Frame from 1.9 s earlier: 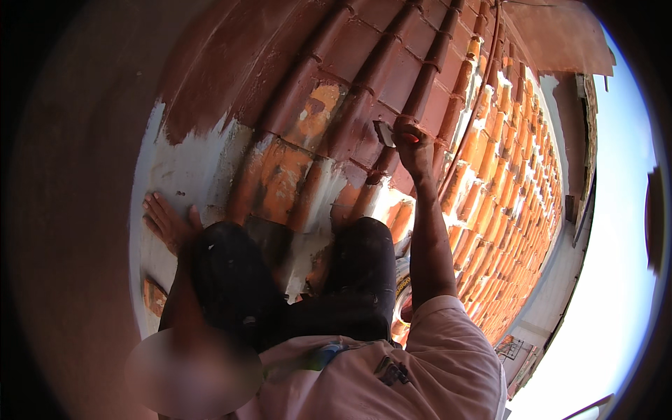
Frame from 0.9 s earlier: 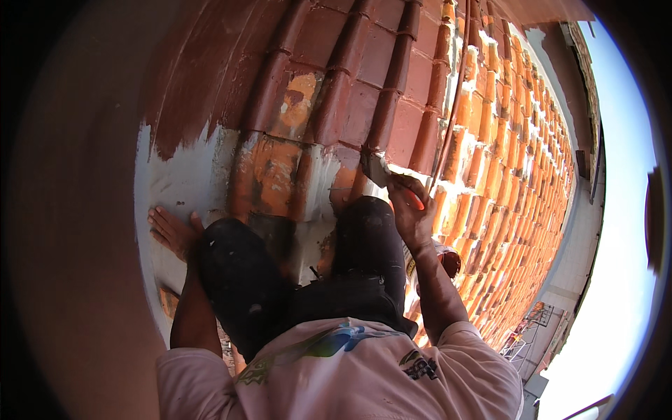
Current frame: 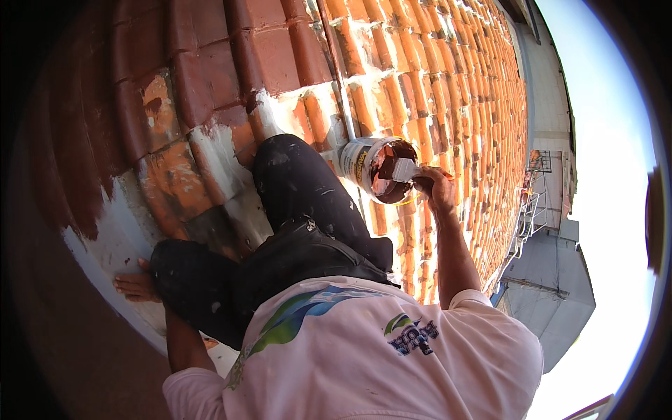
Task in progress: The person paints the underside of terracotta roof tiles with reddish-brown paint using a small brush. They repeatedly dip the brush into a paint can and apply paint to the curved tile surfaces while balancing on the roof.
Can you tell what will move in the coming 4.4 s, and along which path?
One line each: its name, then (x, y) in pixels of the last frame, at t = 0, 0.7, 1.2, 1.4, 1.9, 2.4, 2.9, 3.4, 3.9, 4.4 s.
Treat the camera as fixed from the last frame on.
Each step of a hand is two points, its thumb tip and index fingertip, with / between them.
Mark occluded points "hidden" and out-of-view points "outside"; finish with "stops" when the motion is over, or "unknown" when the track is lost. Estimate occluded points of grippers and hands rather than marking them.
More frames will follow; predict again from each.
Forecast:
paintbrush with orange-tipped handle: (413, 171) (184, 83) (181, 106) (164, 78) (161, 98) (155, 84) (145, 57) (173, 155) (184, 156) (175, 110)
right hand: (428, 169)/(422, 166) (177, 77)/(181, 74) (185, 99)/(175, 104) (174, 80)/(159, 85) (166, 95)/(158, 95) (163, 85)/(154, 84) (154, 57)/(147, 55) (183, 149)/(177, 144) (197, 153)/(188, 158) (178, 109)/(172, 109)

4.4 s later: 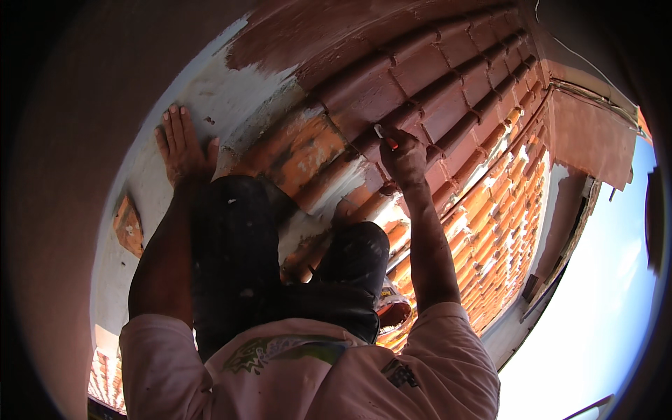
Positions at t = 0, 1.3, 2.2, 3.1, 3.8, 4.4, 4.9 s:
paintbrush with orange-tipped handle: (383, 135) (386, 99) (385, 99) (324, 164) (386, 321) (442, 291) (285, 79)
right hand: (386, 139)/(382, 131) (387, 106)/(390, 100) (389, 104)/(390, 98) (329, 185)/(328, 173) (394, 320)/(391, 323) (446, 307)/(448, 301) (305, 76)/(302, 70)

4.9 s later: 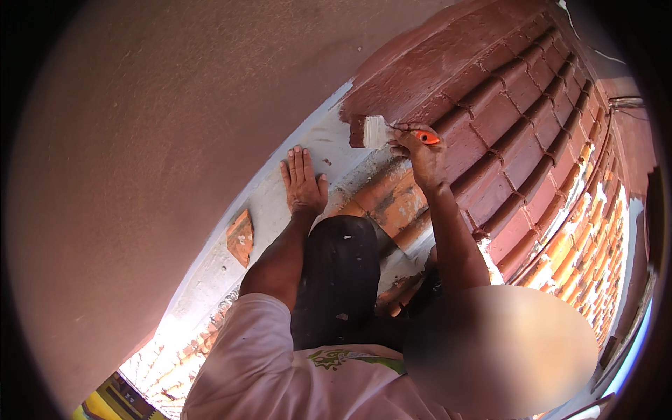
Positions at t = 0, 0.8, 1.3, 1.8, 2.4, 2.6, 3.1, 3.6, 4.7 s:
paintbrush with orange-tipped handle: (386, 132) (348, 119) (334, 130) (347, 132) (330, 142) (361, 113) (383, 88) (353, 119) (369, 153)
left hand: (323, 177)/(303, 151) (305, 208)/(278, 178) (309, 210)/(278, 180) unknown
right hand: (401, 130)/(398, 125) (359, 112)/(363, 114) (348, 118)/(351, 121) (369, 126)/(358, 129) (337, 129)/(340, 132) (373, 103)/(371, 110) (382, 89)/(384, 87) (353, 110)/(353, 110) (375, 158)/(377, 153)

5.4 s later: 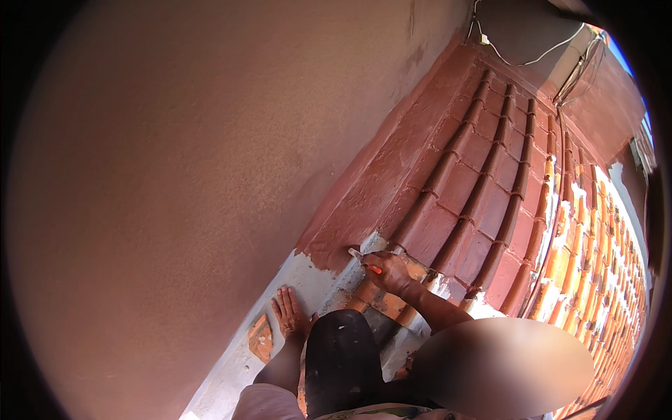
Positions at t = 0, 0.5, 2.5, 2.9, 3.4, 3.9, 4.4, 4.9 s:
paintbrush with orange-tipped handle: (361, 258) (541, 340) (378, 255) (348, 292) (346, 286) (354, 278) (391, 238) (397, 220)
left hand: (316, 315)/(287, 290) (309, 315)/(284, 287) (293, 327)/(280, 292) (291, 322)/(284, 289) (291, 320)/(285, 289) (290, 315)/(287, 289) (292, 318)/(286, 288) (293, 325)/(284, 289)
right hand: (367, 265)/(366, 259) (554, 340)/(551, 342) (378, 259)/(382, 258) (350, 291)/(354, 291) (347, 282)/(348, 276) (354, 271)/(359, 272) (388, 245)/(392, 247) (398, 219)/(403, 220)

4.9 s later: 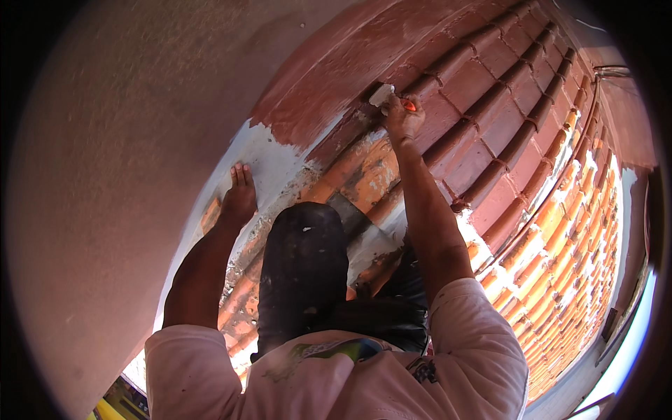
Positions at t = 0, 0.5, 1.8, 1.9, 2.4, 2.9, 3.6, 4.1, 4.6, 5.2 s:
paintbrush with orange-tipped handle: (386, 98) (370, 119) (484, 348) (467, 343) (493, 340) (422, 131) (377, 104) (376, 106) (369, 111) (372, 106)
left hand: (253, 208)/(244, 167) (252, 205)/(244, 166) (240, 199)/(235, 156) (239, 197)/(234, 155) (242, 200)/(236, 158) (249, 191)/(247, 166) stops
right hand: (388, 97)/(394, 99) (374, 109)/(377, 112) (495, 350)/(493, 351) (474, 343)/(473, 346) (508, 351)/(506, 346) (438, 128)/(437, 127) (376, 103)/(383, 102) (366, 111)/(379, 107) stops

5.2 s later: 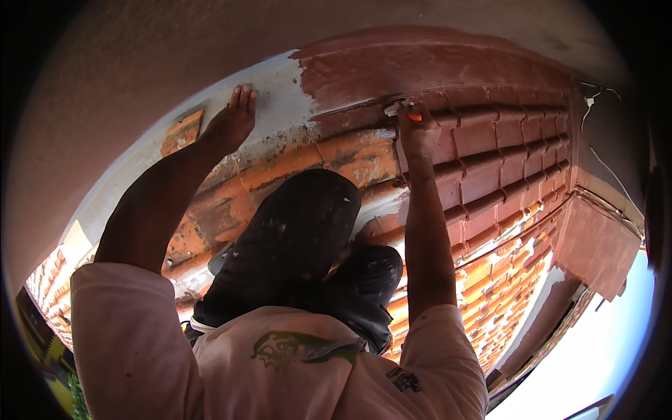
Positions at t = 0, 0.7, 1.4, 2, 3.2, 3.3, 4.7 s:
paintbrush with orange-tipped handle: (400, 109) (418, 113) (425, 111) (402, 115) (402, 121) (400, 122) (397, 125)
right hand: (397, 109)/(404, 114) (418, 103)/(422, 108) (433, 106)/(439, 104) (411, 98)/(417, 104) (400, 127)/(403, 127) (396, 128)/(400, 128) (401, 124)/(402, 118)

